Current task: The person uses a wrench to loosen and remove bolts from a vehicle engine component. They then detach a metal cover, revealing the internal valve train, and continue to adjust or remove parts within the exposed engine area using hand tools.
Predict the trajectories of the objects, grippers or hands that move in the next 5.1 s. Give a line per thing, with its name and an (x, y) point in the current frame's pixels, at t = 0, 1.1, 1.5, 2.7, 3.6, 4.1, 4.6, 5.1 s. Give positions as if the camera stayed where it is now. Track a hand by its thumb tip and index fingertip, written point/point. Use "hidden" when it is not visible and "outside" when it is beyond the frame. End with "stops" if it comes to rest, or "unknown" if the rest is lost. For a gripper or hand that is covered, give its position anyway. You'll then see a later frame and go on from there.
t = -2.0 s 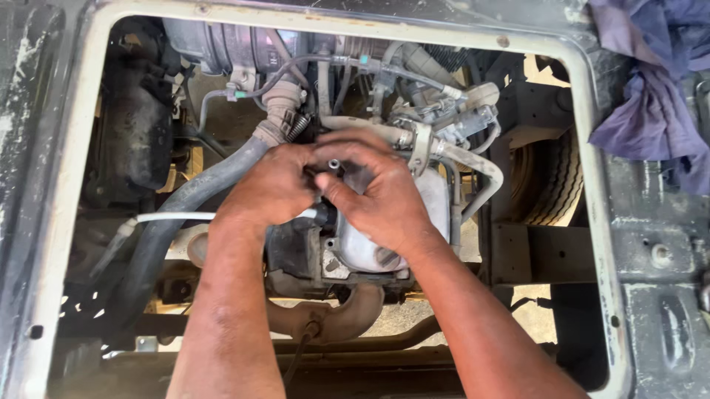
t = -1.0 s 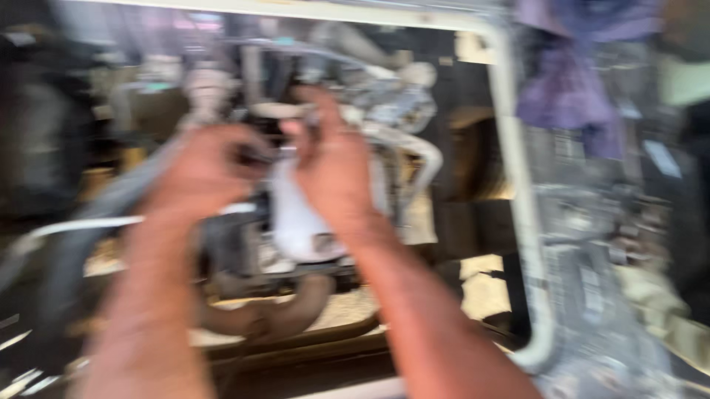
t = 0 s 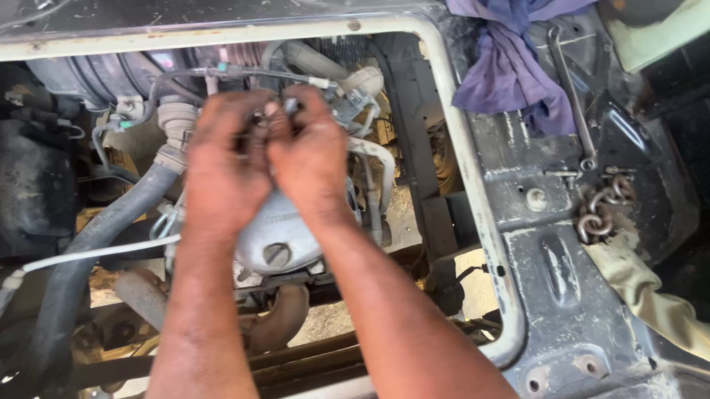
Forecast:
long steel ring wrench: (572, 98) (556, 91) (560, 94) (314, 192) (324, 196) (312, 211) (360, 166) (330, 164)
small steel socket: (291, 106) (339, 162) hidden (326, 155) (330, 156) hidden hidden hidden
left hand: (266, 122)/(272, 93) (330, 168)/(347, 156) (300, 165)/(335, 154) (320, 171)/(340, 148) (321, 184)/(343, 158) (326, 178)/(344, 158) (335, 157)/(334, 139) (325, 158)/(330, 135)
right hand: (272, 108)/(283, 97) (547, 106)/(580, 109) (559, 115)/(578, 110) (334, 250)/(342, 188) (357, 226)/(367, 183) (353, 224)/(366, 178) (375, 149)/(396, 149) (338, 168)/(362, 169)

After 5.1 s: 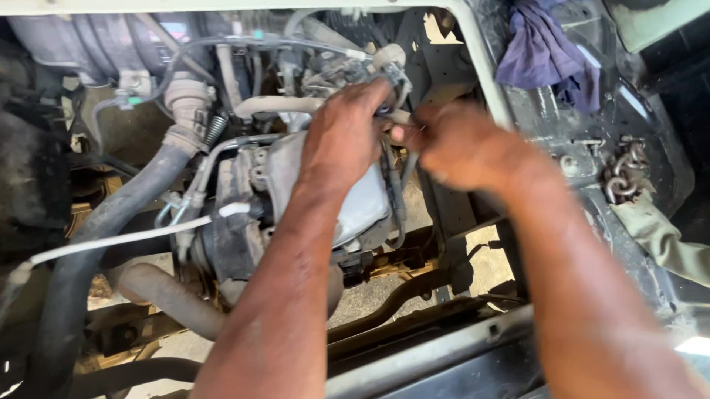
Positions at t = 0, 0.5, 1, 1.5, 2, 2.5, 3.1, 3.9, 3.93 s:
long steel ring wrench: (413, 120) (419, 194) (413, 191) (419, 196) (380, 194) (443, 90) (407, 123) (404, 131) (404, 132)
small steel socket: hidden (378, 115) (378, 117) (379, 122) (375, 123) (376, 121) (382, 122) (391, 124) (390, 125)
left hand: (380, 125)/(388, 100) (371, 127)/(384, 104) (368, 134)/(386, 112) (373, 139)/(387, 115) (367, 141)/(382, 125) (391, 136)/(393, 121) (394, 103)/(372, 107) (400, 127)/(378, 124) (398, 125)/(377, 127)
right hand: (403, 131)/(418, 134) (404, 136)/(386, 142) (405, 133)/(385, 141) (409, 144)/(386, 146) (390, 157)/(370, 164) (417, 89)/(440, 119) (386, 138)/(380, 119) (394, 136)/(388, 111) (394, 138)/(388, 111)

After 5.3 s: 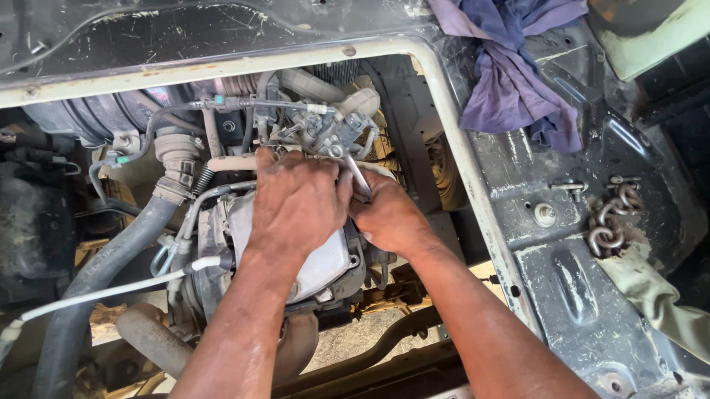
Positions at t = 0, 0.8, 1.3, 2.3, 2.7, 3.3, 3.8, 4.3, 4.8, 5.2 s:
left hand: (347, 178)/(329, 186) (346, 176)/(329, 161) (338, 191)/(322, 169) (346, 182)/(324, 169) (344, 180)/(325, 172) (339, 169)/(320, 171) (343, 168)/(318, 195) (346, 183)/(313, 202) (351, 183)/(314, 204) (348, 178)/(322, 192)
right hand: (345, 209)/(332, 181) (345, 207)/(331, 191) (344, 201)/(335, 190) (339, 206)/(341, 197) (340, 206)/(342, 196) (329, 206)/(335, 187) (336, 189)/(340, 198) (337, 192)/(349, 207) (345, 209)/(356, 214) (345, 183)/(348, 212)

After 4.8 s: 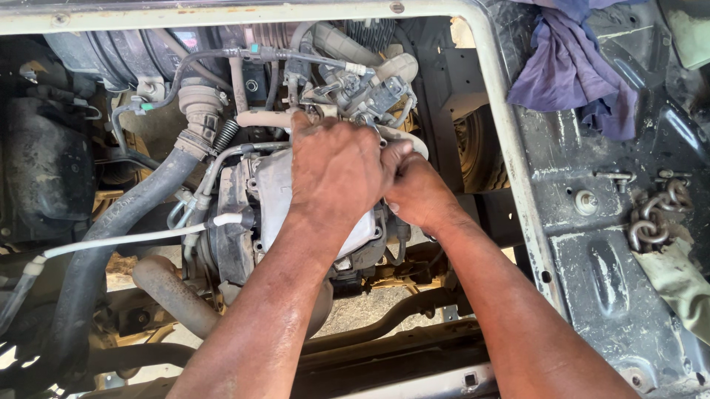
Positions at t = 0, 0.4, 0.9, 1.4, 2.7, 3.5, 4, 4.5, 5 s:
long steel ring wrench: (396, 172) (397, 173) hidden hidden hidden hidden (396, 160) (396, 155) (706, 85)
small steel socket: (382, 142) (384, 143) (386, 145) hidden (387, 141) (386, 146) (290, 149) (169, 152) (254, 168)
left hand: (396, 153)/(353, 173) (393, 148)/(363, 161) (406, 146)/(371, 134) (404, 133)/(374, 114) (398, 146)/(361, 155) (402, 152)/(359, 168) (381, 134)/(354, 140) (185, 136)/(175, 148) (273, 162)/(265, 147)
right hand: (380, 182)/(390, 189) (385, 154)/(382, 185) (389, 177)/(389, 151) (384, 174)/(383, 161) (389, 177)/(389, 158) (391, 155)/(394, 182) (377, 177)/(371, 160) (373, 162)/(371, 144) (630, 100)/(631, 100)

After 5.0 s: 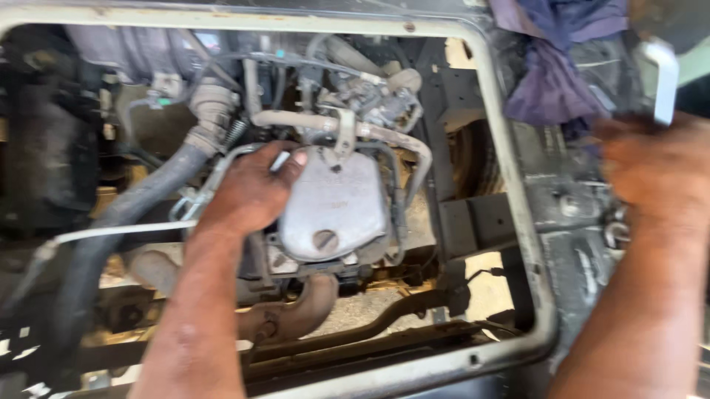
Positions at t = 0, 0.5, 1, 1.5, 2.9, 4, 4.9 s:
long steel ring wrench: (663, 111) (572, 184) stops
small steel socket: (281, 160) (288, 157) (290, 144) (237, 121) (261, 143) (270, 145) (266, 140)
silver metal valve cover: (333, 203) (333, 203) (334, 206) (335, 223) outside (457, 24) (457, 24)
left hand: (301, 153)/(289, 142) (303, 148)/(290, 141) (307, 139)/(294, 137) (254, 110)/(256, 124) (266, 128)/(265, 150) (283, 141)/(271, 154) (279, 143)/(261, 146)
right hand: (604, 122)/(604, 122) (464, 136)/(457, 139) (321, 165)/(349, 152) (347, 232)/(360, 146) (463, 17)/outside (381, 175)/(372, 155) (378, 165)/(367, 154)

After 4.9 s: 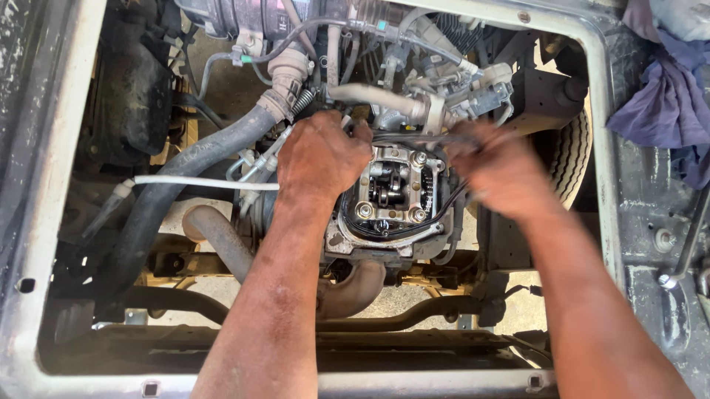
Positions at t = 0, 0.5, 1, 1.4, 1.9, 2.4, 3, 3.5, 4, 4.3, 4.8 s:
small steel socket: (346, 122) (344, 117) (377, 118) (405, 118) (445, 119) (454, 126) (457, 126) (477, 119) (458, 118) (462, 118) (423, 117)
black rubber gasket: (405, 188) (566, 179) hidden hidden hidden hidden hidden hidden hidden hidden hidden
spark plug cap with white lead: hidden hidden (289, 193) (289, 193) (289, 193) (318, 198) (267, 132) (173, 71) (201, 90) (193, 106) (193, 106)
left hand: (362, 127)/(336, 127) (356, 109)/(338, 121) (365, 95)/(351, 101) (393, 93)/(418, 95) (344, 131)/(341, 139) (328, 175)/(312, 183) (256, 142)/(268, 155) (219, 113)/(204, 110) (274, 139)/(222, 84) (301, 157)/(293, 141) (412, 139)/(405, 126)
right hand: (456, 169)/(446, 155) (637, 167)/(615, 160) unknown

